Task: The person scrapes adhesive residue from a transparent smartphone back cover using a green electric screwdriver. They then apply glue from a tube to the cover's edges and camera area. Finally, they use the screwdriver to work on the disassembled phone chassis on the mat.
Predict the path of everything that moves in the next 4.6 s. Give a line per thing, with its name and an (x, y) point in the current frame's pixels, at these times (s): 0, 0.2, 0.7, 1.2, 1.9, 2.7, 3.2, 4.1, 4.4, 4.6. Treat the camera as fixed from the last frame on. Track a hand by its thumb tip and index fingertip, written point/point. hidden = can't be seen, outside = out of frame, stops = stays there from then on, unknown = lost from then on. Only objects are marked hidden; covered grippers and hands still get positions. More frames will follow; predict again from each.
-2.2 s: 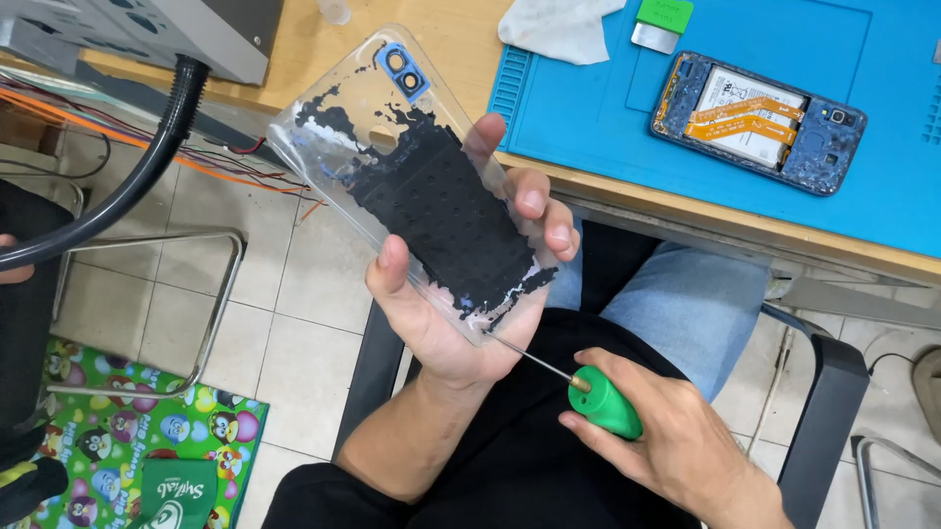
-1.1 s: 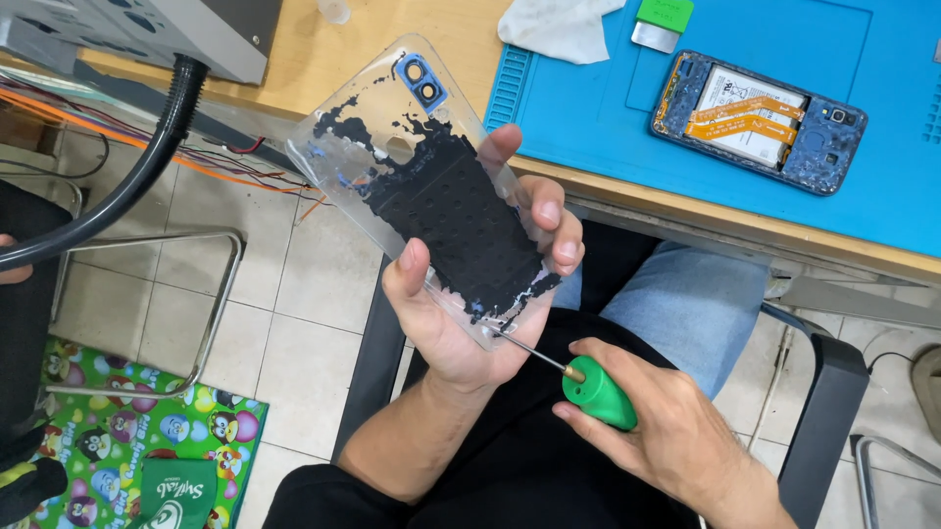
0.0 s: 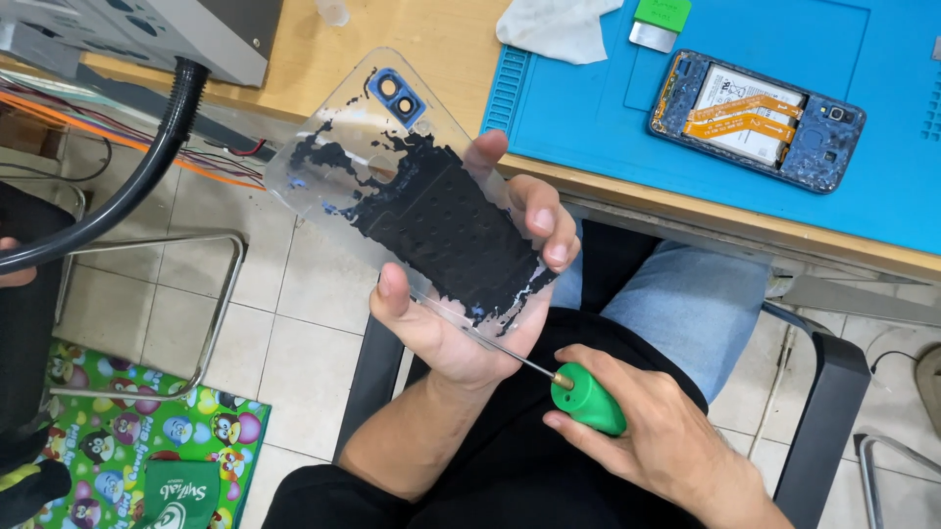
transparent phone back cover with black patch: (415, 198) (420, 197) (444, 200) (472, 211) outside outside outside outside outside outside
green electric screwdriver: (590, 400) (614, 378) (651, 362) (638, 390) (856, 170) outside outside outside outside outside
left hand: (389, 269)/(503, 148) (390, 267)/(508, 140) (410, 265)/(552, 155) (448, 250)/(558, 159) outside outside outside outside outside outside
right hand: (548, 424)/(559, 357) (577, 398)/(586, 332) (611, 375)/(625, 317) (599, 412)/(613, 343) (790, 196)/(839, 105) (804, 5)/outside outside (820, 5)/outside (808, 9)/outside (804, 15)/outside

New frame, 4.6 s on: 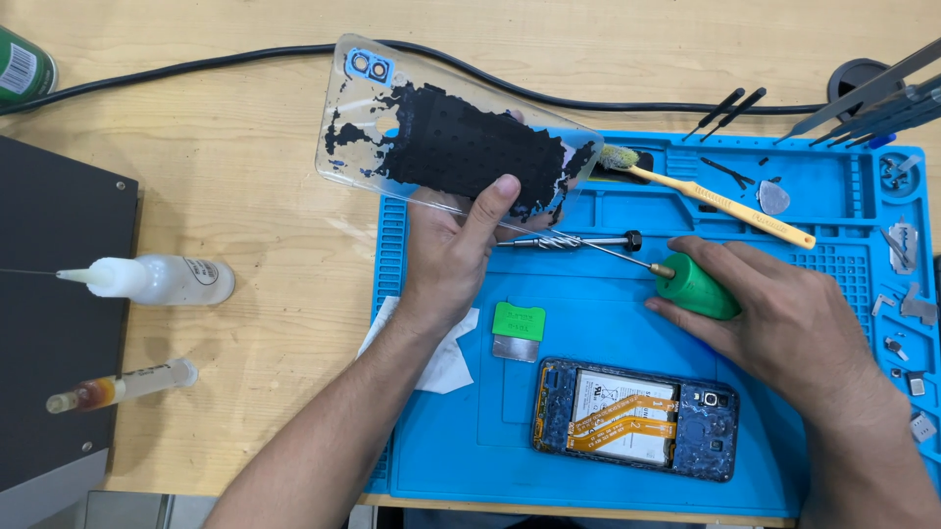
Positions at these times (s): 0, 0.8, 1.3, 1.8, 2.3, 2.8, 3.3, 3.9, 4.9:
transparent phone back cover with black patch: (456, 140) (480, 151) (596, 225) (760, 133) (700, 102) (636, 288) (599, 311) (589, 311) (592, 313)
green electric screwdriver: (695, 288) (690, 288) (748, 310) (835, 287) (765, 249) (790, 327) (760, 323) (747, 324) (749, 324)
left hand: (512, 185)/(513, 143) (536, 201)/(542, 214) (639, 299)/(653, 277) (563, 219)/(566, 245) outside (456, 363)/(440, 224) (546, 288)/(558, 250) (543, 290)/(544, 279) (544, 284)/(547, 281)
right hand: (658, 316)/(676, 244) (648, 309)/(669, 242) (695, 313)/(719, 266) (809, 238)/(856, 224) (806, 208)/(773, 192) (736, 329)/(753, 283) (701, 338)/(714, 292) (685, 343)/(705, 296) (684, 340)/(704, 294)

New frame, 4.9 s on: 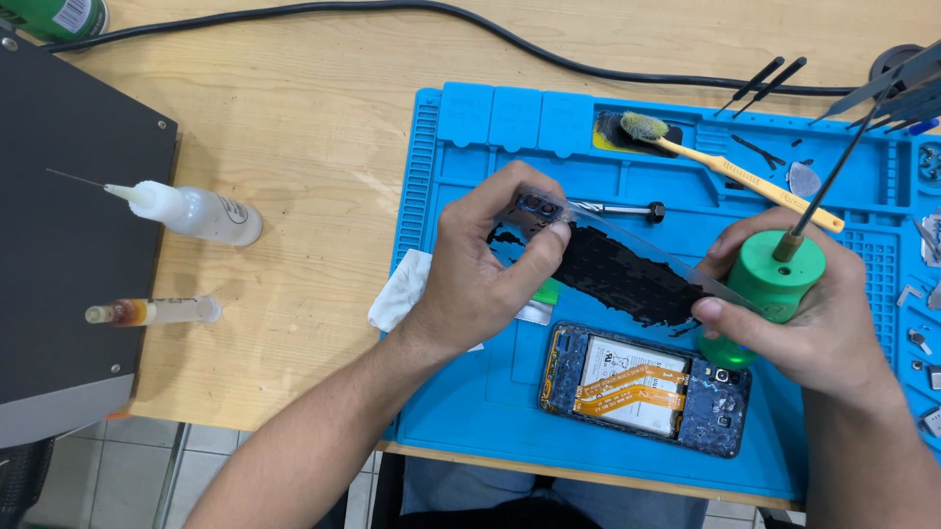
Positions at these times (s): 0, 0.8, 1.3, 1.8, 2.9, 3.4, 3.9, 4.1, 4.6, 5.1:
transparent phone back cover with black patch: (606, 266) (610, 266) (608, 269) (603, 271) (677, 267) (648, 255) (654, 253) (652, 251) (572, 125) outside
green electric screwdriver: (763, 291) (765, 293) (762, 294) (756, 295) (861, 320) (854, 260) (868, 273) (861, 274) (869, 269) (684, 258)
left hand: (562, 225)/(565, 221) (560, 226)/(574, 212) (550, 222)/(580, 213) (554, 226)/(565, 221) (571, 318)/(562, 309) (556, 225)/(568, 175) (556, 212)/(568, 194) (553, 209)/(565, 193) (430, 123)/(432, 106) (221, 64)/(201, 47)
right hand: (696, 305)/(720, 260) (701, 306)/(719, 262) (700, 308)/(715, 265) (693, 312)/(710, 267) (771, 305)/(875, 296) (777, 223)/(841, 217) (784, 237)/(868, 228) (780, 237)/(866, 229) (791, 234)/(899, 206) (626, 280)/(644, 228)

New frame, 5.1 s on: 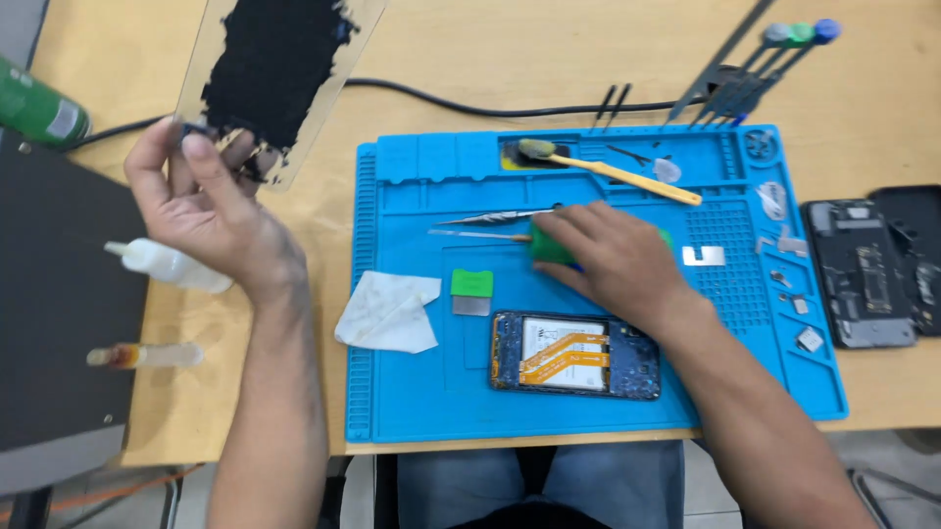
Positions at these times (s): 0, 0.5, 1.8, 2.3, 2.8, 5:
transparent phone back cover with black patch: (279, 59) (453, 175) outside outside outside outside
green electric screwdriver: (581, 242) (598, 254) stops
left hand: (192, 138)/(177, 130) (347, 202)/(340, 184) outside outside outside outside
right hand: (536, 266)/(539, 222) (742, 267)/(774, 234) outside/(877, 505) (829, 476)/(843, 456) (927, 528)/outside outside

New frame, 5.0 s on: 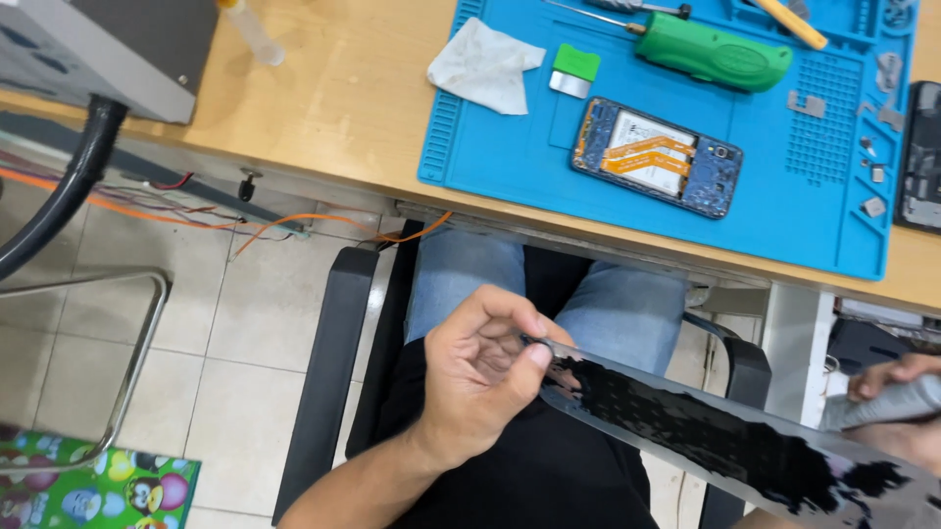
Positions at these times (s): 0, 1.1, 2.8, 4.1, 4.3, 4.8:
transparent phone back cover with black patch: (720, 438) (669, 381) (677, 363) (683, 462) (682, 465) (673, 454)
white glue tube: (887, 403) hidden (859, 500) (810, 446) (789, 450) (769, 443)
small white glue cap: hidden (800, 180) (751, 183) stops
left hand: (551, 350)/(537, 337) (557, 320)/(545, 312) (534, 325)/(523, 315) (612, 395)/(622, 384) stops
right hand: (839, 434)/(897, 374) (806, 193)/(828, 188) (857, 518)/(833, 496) (875, 482)/(874, 418) (863, 465)/(830, 424) (883, 462)/(799, 425)

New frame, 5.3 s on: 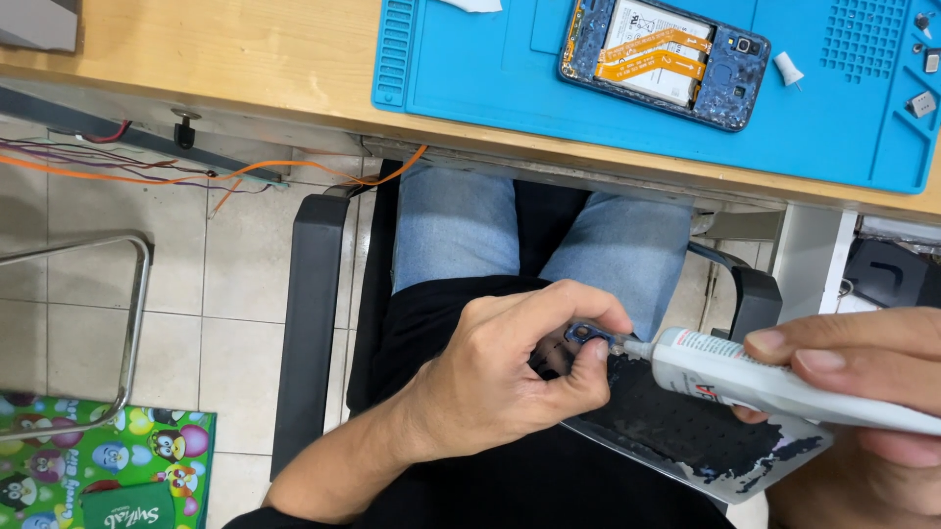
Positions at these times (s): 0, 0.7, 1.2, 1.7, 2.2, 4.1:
transparent phone back cover with black patch: (673, 414) (674, 413) (676, 414) (671, 413) (669, 413) (767, 325)
left hand: (605, 343)/(618, 332) (605, 342)/(620, 331) (610, 343)/(622, 328) (605, 342)/(617, 327) (605, 340)/(616, 325) (610, 298)/(602, 289)
right hand: (922, 401)/(815, 365) (910, 380)/(815, 353) (923, 402)/(823, 361) (918, 403)/(815, 357) (915, 401)/(819, 359) outside

